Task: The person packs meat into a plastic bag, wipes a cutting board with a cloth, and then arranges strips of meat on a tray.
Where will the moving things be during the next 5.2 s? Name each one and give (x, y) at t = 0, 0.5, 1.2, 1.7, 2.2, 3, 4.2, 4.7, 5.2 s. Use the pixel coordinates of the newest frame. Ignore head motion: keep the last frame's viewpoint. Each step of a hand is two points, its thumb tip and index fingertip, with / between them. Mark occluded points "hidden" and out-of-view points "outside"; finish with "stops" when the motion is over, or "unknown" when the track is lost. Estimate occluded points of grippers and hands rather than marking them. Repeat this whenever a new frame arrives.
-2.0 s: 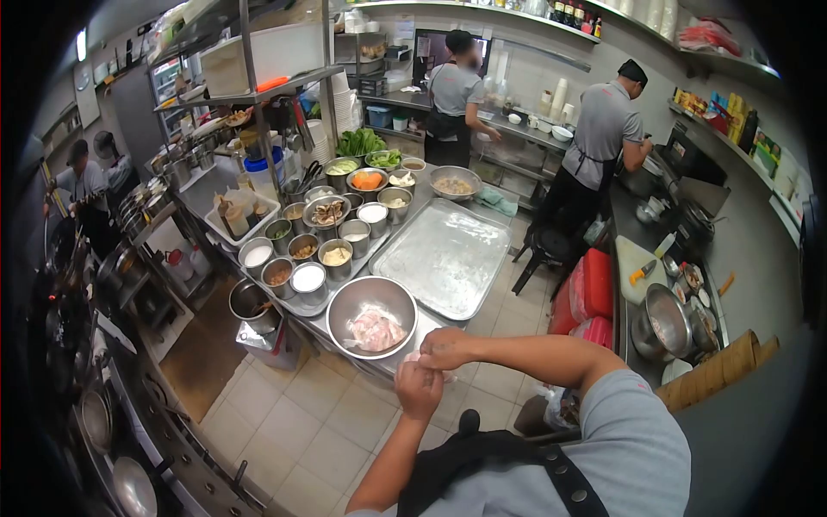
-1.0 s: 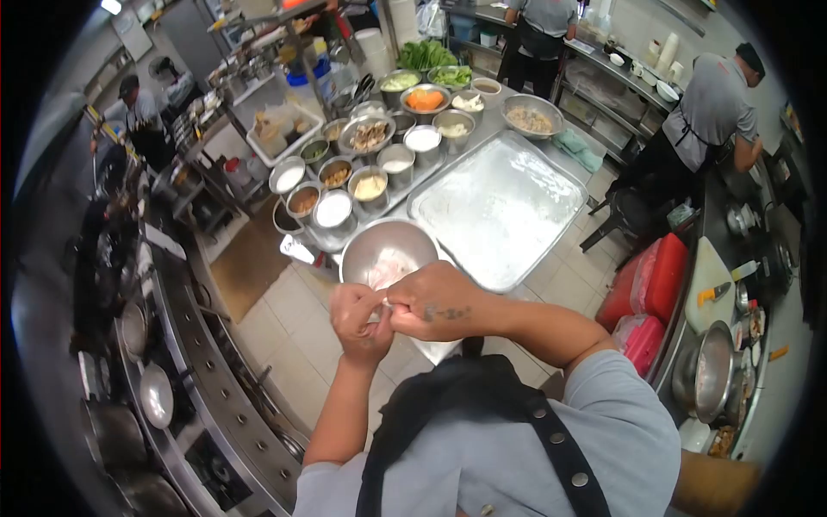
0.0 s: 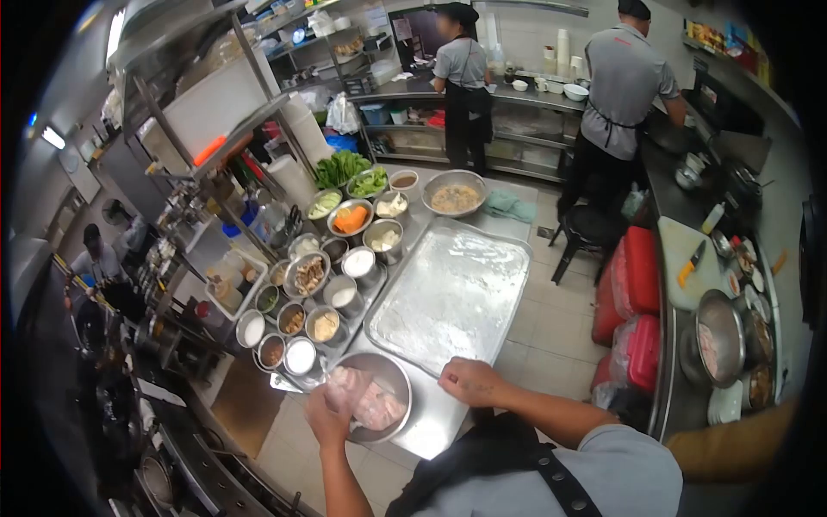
green cloth: (510, 206) (510, 206) (510, 206) (510, 206) (510, 206) (502, 197) (526, 187) (531, 191) (532, 183)
left hand: (343, 394)/(327, 386) (333, 410)/(338, 410) (326, 407)/(313, 406) (466, 327)/(460, 324) (523, 292)/(512, 284) (526, 230)/(518, 233) (525, 165)/(524, 169) (528, 173)/(528, 176) (527, 162)/(520, 162)
right hand: (443, 379)/(448, 380) (503, 426)/(510, 425) (558, 363)/(564, 362) (575, 295)/(574, 294) (564, 244)/(564, 246) (516, 195)/(508, 189) (539, 152)/(525, 152) (543, 160)/(550, 170) (539, 163)/(528, 156)

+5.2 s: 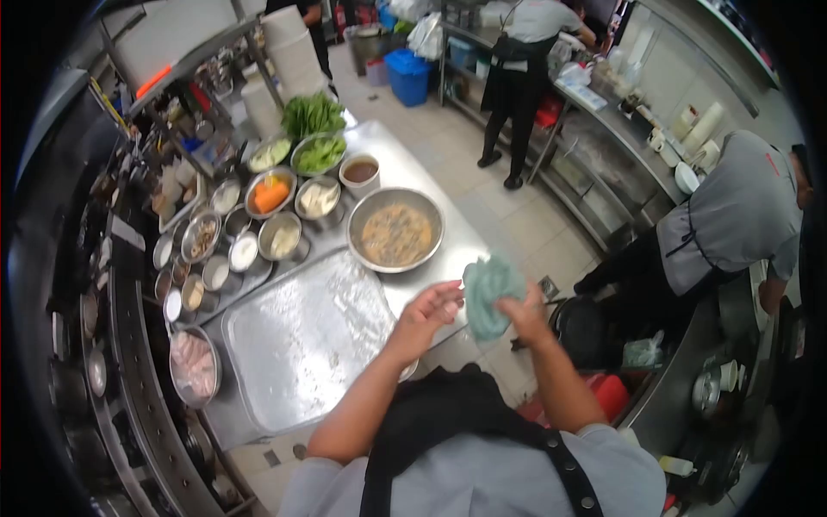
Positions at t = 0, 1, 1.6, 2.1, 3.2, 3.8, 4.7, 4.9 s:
green cloth: (491, 295) (461, 269) stops
left hand: (454, 301)/(459, 281) (306, 424)/(315, 424) (312, 413)/(319, 414) (217, 419)/(221, 417) (201, 329)/(204, 321) (412, 347)/(413, 328) (264, 345)/(270, 336) (244, 344)/(250, 337)
right hand: (496, 300)/(494, 272) (400, 330)/(402, 321) (400, 319)/(401, 310) (407, 301)/(410, 291) (453, 365)/(457, 356) (564, 408)/(567, 399) (559, 512)/(567, 510) (559, 511)/(569, 510)

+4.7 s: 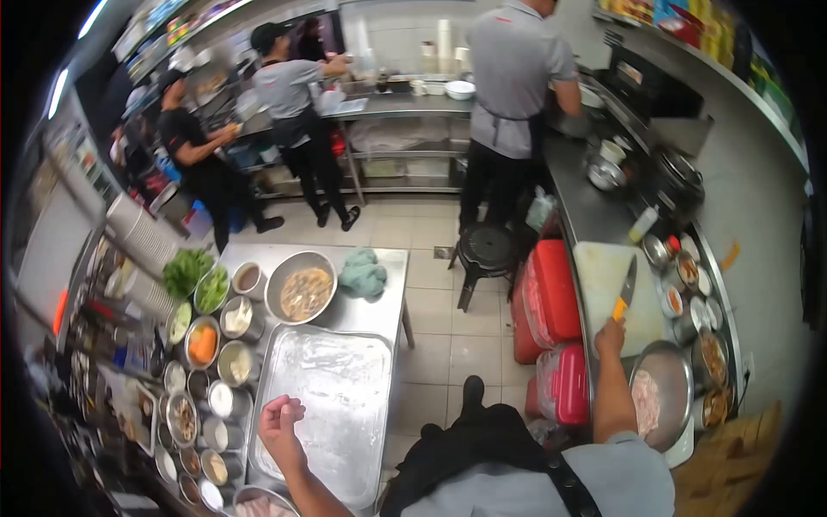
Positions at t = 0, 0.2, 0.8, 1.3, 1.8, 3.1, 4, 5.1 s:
left hand: (285, 403)/(284, 397) (274, 422)/(273, 415) outside outside outside outside outside outside
right hand: (607, 326)/(609, 319) (604, 324)/(609, 316) (490, 385)/(492, 385) (499, 418)/(507, 416) (508, 437)/(504, 435) (500, 491)/(500, 489) outside outside

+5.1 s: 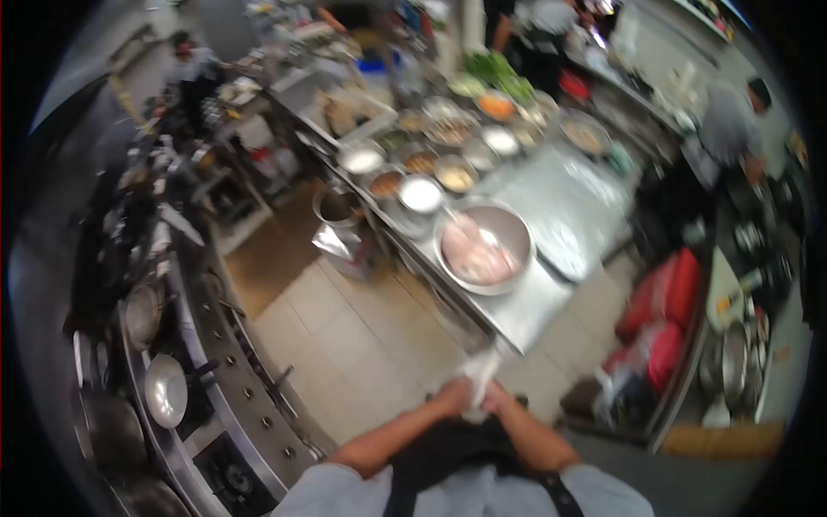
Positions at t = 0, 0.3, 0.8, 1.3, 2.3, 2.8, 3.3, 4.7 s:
white rag: (479, 377) (502, 376) hidden hidden hidden hidden hidden hidden
left hand: (472, 391)/(469, 388) (457, 372)/(457, 365) (536, 345)/(535, 342) (631, 318)/(626, 315) (684, 202)/(681, 202) (757, 188)/(756, 193) (765, 174)/(762, 182) (728, 327)/(723, 324)
right hand: (469, 370)/(460, 374) (507, 386)/(508, 386) (559, 425)/(565, 426) (595, 362)/(593, 367) (700, 243)/(697, 245) (679, 212)/(677, 214) (705, 209)/(702, 211) (730, 401)/(732, 410)

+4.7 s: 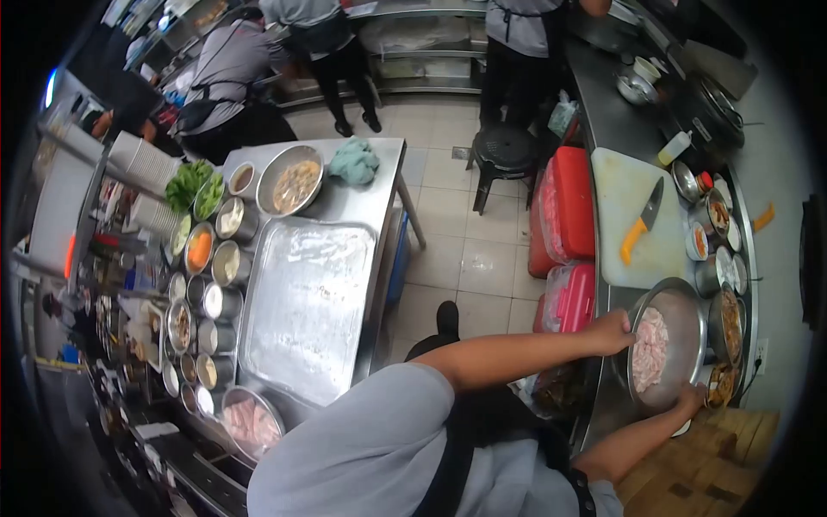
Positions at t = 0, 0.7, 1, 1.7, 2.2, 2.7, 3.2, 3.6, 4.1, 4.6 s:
knotted clear plastic bag of raw meat: (239, 417) (239, 417) (239, 417) (239, 417) (239, 417) (239, 417) (239, 417) (239, 417) (239, 417) (204, 423)
clear plastic bag of raw meat: (264, 430) (264, 430) (264, 430) (264, 430) (264, 430) (264, 430) (264, 430) (264, 430) (264, 430) (228, 421)
steel mixing bowl: (252, 423) (252, 423) (252, 423) (252, 423) (252, 423) (252, 423) (252, 423) (252, 423) (248, 420) (213, 420)
large steel colander bowl of meat strips: (665, 344) (667, 343) (664, 345) (628, 327) (463, 301) (282, 417) outside outside (292, 516) (296, 511)
left hand: (633, 336)/(623, 328) (635, 329)/(629, 323) (629, 335)/(630, 327) (562, 346)/(565, 341) (359, 373)/(364, 370) (278, 484)/(282, 476) outside outside outside outside
right hand: (687, 378)/(698, 381) (683, 384)/(681, 386) (683, 385)/(682, 387) (685, 350)/(693, 338) (594, 284)/(596, 258) (347, 354)/(330, 326) (322, 480)/(316, 466) (293, 473)/(291, 460) (271, 420)/(278, 419) (234, 407)/(243, 409)

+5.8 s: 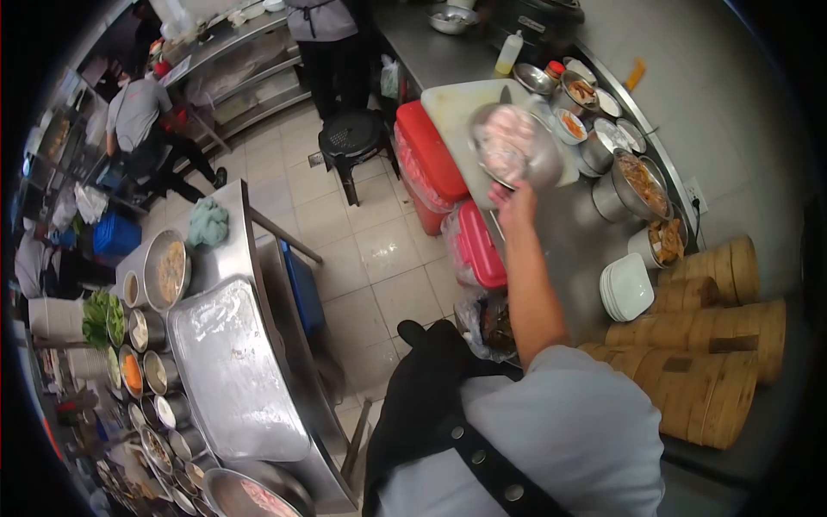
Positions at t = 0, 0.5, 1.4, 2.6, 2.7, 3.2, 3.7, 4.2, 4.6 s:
clear plastic bag of raw meat: hidden (563, 227) (544, 220) stops
green cloth: (208, 222) (208, 222) (208, 222) (349, 95) (357, 101) (406, 74) (496, 135) (468, 155) (399, 190)
knife with orange-yellow handle: (505, 96) (505, 96) (498, 131) (351, 77) (359, 80) (476, 150) (554, 154) (582, 151) (517, 115)

